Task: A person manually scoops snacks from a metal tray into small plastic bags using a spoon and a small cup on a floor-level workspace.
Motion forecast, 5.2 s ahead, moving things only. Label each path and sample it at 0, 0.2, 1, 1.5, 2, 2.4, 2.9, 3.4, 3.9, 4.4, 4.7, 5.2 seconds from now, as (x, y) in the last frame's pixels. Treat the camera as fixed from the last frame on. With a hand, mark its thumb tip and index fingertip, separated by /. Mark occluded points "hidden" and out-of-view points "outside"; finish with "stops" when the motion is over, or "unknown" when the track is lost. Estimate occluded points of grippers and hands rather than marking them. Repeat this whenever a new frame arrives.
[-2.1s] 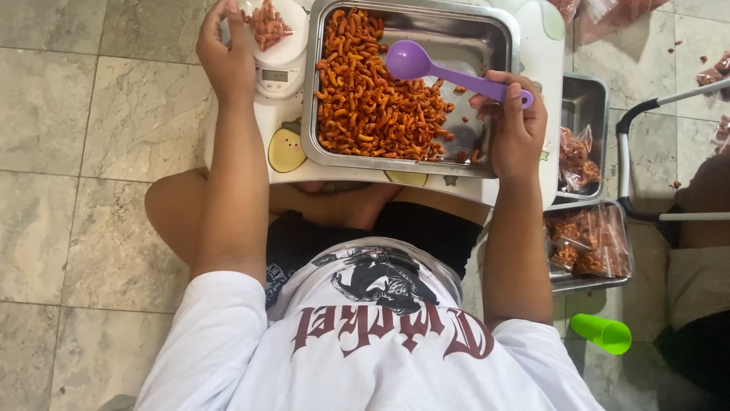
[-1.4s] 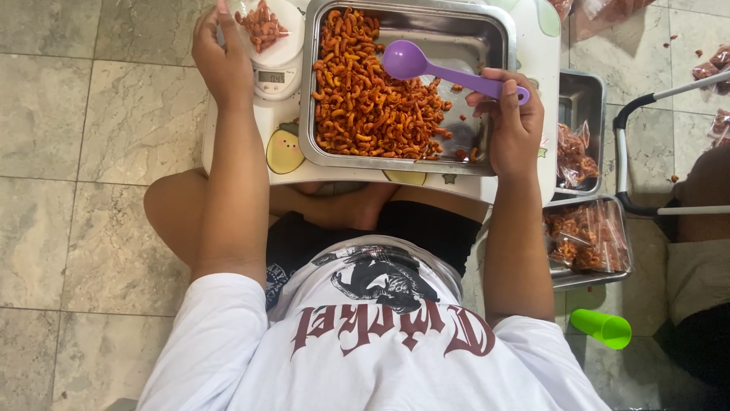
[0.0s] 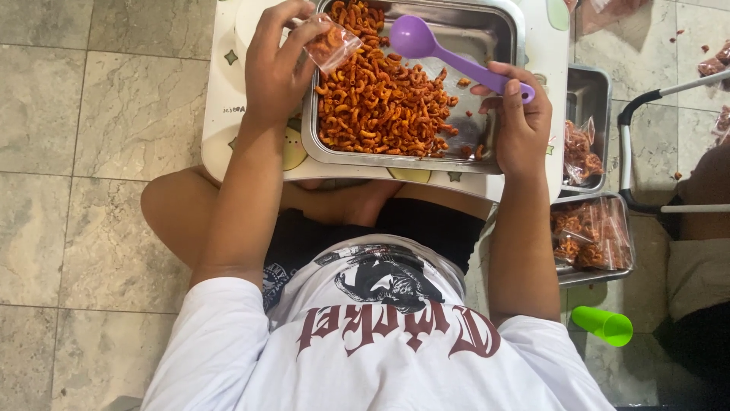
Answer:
purple plastic spoon: (455, 60) (436, 63) (428, 77) (439, 64) (441, 68) (466, 54) (457, 63) (426, 94) (436, 77) (438, 76) (413, 106) (427, 75)
small clear zip bag: (332, 45) (334, 55) (330, 55) (320, 32) (273, 24) stops
left hand: (327, 39)/(328, 24) (330, 40)/(330, 34) (337, 45)/(336, 34) (317, 28)/(312, 11) (256, 5)/outside (199, 12)/(226, 33) (211, 7)/(206, 1) (215, 11)/outside (214, 10)/(213, 6) stops
right hand: (510, 84)/(494, 68) (487, 99)/(476, 78) (478, 102)/(464, 85) (494, 95)/(480, 78) (494, 90)/(481, 76) (503, 83)/(496, 65) (480, 101)/(479, 86) (459, 118)/(458, 102) (472, 103)/(473, 82) (477, 103)/(478, 82) (455, 126)/(451, 109) (464, 103)/(465, 85)

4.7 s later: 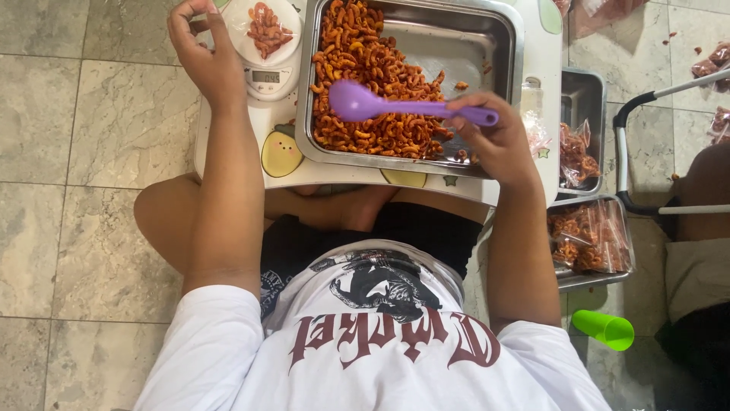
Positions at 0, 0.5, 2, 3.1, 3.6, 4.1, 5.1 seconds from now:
purple plastic spoon: (411, 107) (425, 76) (397, 123) (464, 49) (447, 54) (445, 62) (458, 61)
small clear zip bag: (266, 30) (266, 30) (266, 30) (266, 30) (266, 30) (266, 30) (303, 29)
large metal tray of loose orange snacks: (409, 82) (409, 82) (409, 82) (402, 83) (393, 87) (394, 86) (403, 81)
left hand: (213, 13)/(211, 6) (216, 14)/(212, 6) (213, 18)/(198, 2) (215, 15)/outside (216, 11)/outside (227, 6)/(217, 5) (307, 27)/(304, 13)
right hand: (453, 127)/(449, 110) (462, 105)/(463, 86) (442, 124)/(439, 108) (503, 62)/(505, 57) (486, 59)/(488, 53) (481, 62)/(487, 63) (492, 64)/(500, 63)

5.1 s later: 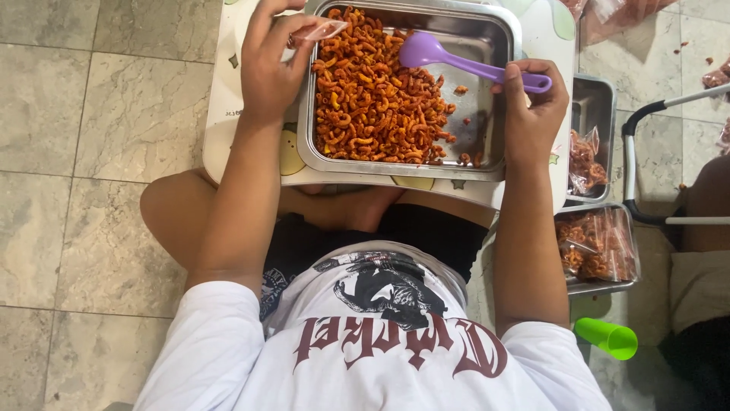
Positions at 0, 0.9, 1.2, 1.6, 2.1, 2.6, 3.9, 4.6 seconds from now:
small clear zip bag: (316, 31) (410, 52) (399, 46) (396, 53) (392, 55) (387, 56) (311, 10) (269, 28)
left hand: (319, 28)/(317, 15) (410, 42)/(420, 28) (409, 41)/(402, 40) (401, 41)/(399, 34) (394, 41)/(395, 40) (383, 43)/(396, 34) (314, 3)/outside (246, 13)/(235, 10)

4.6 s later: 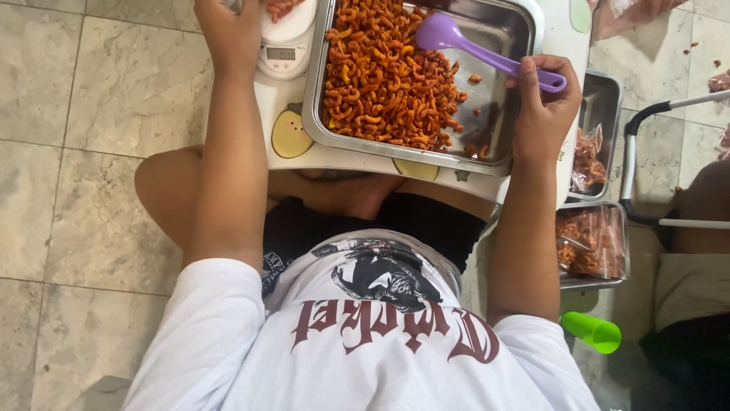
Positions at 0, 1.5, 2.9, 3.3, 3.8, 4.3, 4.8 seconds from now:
purple plastic spoon: (486, 55) (480, 44) (500, 48) stops
small clear zip bag: (282, 8) (282, 8) (279, 2) (322, 15) (450, 204) (632, 202) hidden
large metal tray of loose orange snacks: (422, 75) (417, 82) (433, 88) stops
left hand: outside outside outside (309, 11)/(306, 12) (401, 136)/(390, 102) (376, 99)/(363, 68) (281, 98)/(292, 65)
right hand: (525, 63)/(531, 65) (520, 57)/(539, 35) (533, 58)/(571, 38) (504, 67)/(543, 41) (470, 205)/(482, 197) (662, 213)/(658, 215) (603, 138)/(600, 147)

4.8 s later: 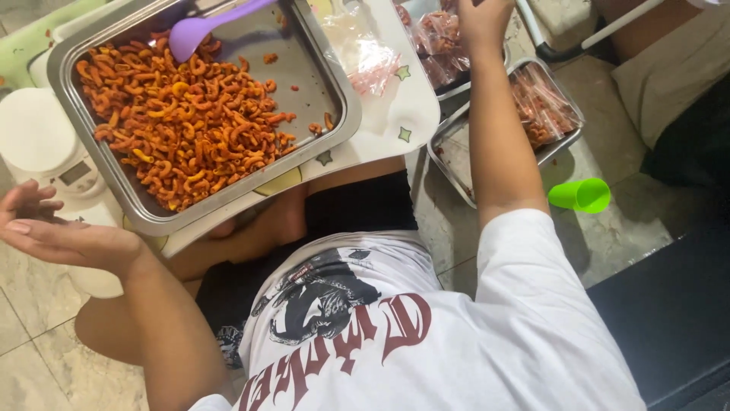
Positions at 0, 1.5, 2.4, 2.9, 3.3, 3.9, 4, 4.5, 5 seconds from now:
purple plastic spoon: (232, 15) (232, 15) (232, 15) (232, 15) outside outside (215, 1) outside (180, 31)
small clear zip bag: hidden (189, 153) (171, 164) (178, 166) (98, 160) (62, 86) (61, 85) (77, 86) (92, 87)
left hand: (21, 229)/(30, 183) (251, 171)/(164, 112) (237, 189)/(141, 124) (234, 174)/(153, 131) (151, 162)/(54, 128) (108, 94)/(42, 53) (105, 95)/(41, 52) (117, 99)/(63, 55) (127, 97)/(70, 58)
right hand: outside (200, 159)/(173, 110) (204, 158)/(181, 125) (203, 156)/(160, 107) outside outside outside outside (257, 34)/(240, 6)

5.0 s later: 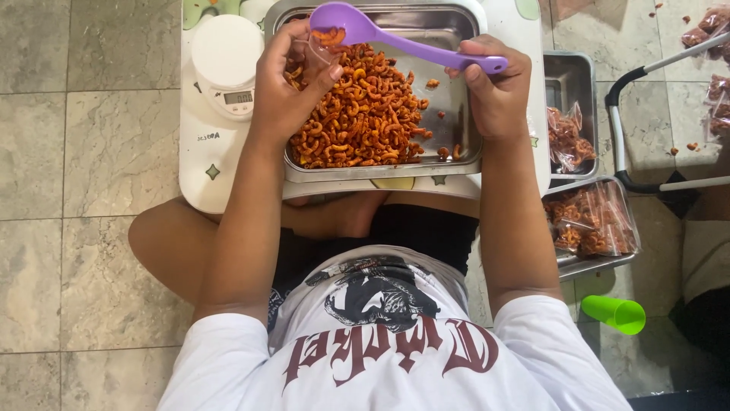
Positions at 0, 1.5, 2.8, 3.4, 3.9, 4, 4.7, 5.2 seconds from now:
purple plastic spoon: (405, 45) (432, 31) (438, 31) (445, 30) (433, 35) (436, 32) (419, 44) (432, 34)
left hand: (341, 71)/(324, 26) (339, 69)/(317, 24) (335, 67)/(318, 24) (339, 70)/(303, 8) (333, 64)/(299, 9) (330, 59)/(303, 15) (329, 58)/(298, 13) (333, 59)/(312, 27)
right hand: (464, 73)/(462, 49) (483, 32)/(474, 23) (495, 30)/(480, 22) (486, 32)/(474, 25) (492, 31)/(477, 27) (499, 32)/(483, 25) (463, 37)/(449, 34) (474, 31)/(461, 28)

